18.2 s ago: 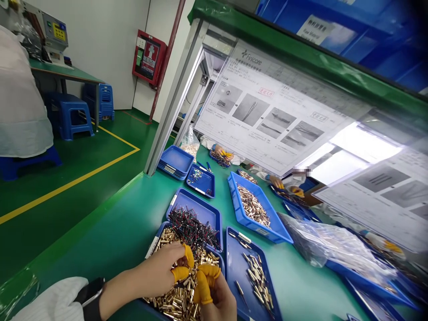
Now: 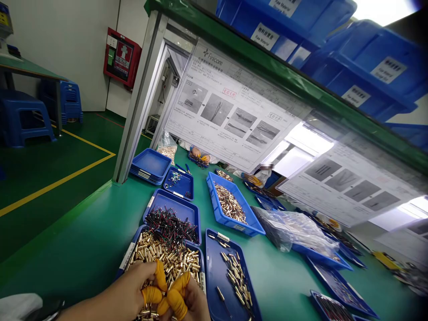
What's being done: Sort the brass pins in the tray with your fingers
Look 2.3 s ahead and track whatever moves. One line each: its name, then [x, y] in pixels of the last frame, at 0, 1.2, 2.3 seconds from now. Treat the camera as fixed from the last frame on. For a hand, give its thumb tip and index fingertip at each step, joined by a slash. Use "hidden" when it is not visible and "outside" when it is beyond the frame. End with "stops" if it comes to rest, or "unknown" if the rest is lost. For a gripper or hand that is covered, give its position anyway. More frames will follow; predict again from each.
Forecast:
left hand: [153, 294]/[159, 293] [158, 307]/[172, 297] [167, 284]/[162, 288]
right hand: [168, 288]/[168, 290] [215, 262]/[217, 258] [163, 286]/[166, 289]

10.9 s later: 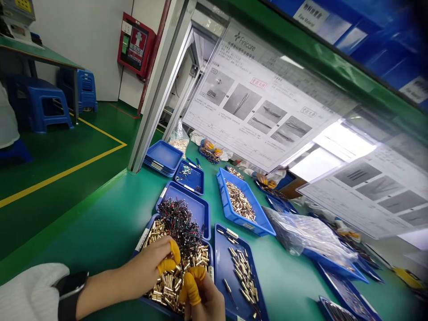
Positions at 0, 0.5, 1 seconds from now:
left hand: [163, 265]/[176, 269] [171, 261]/[177, 262] [172, 263]/[177, 263]
right hand: [187, 272]/[183, 282] [184, 274]/[179, 272] [183, 274]/[177, 274]

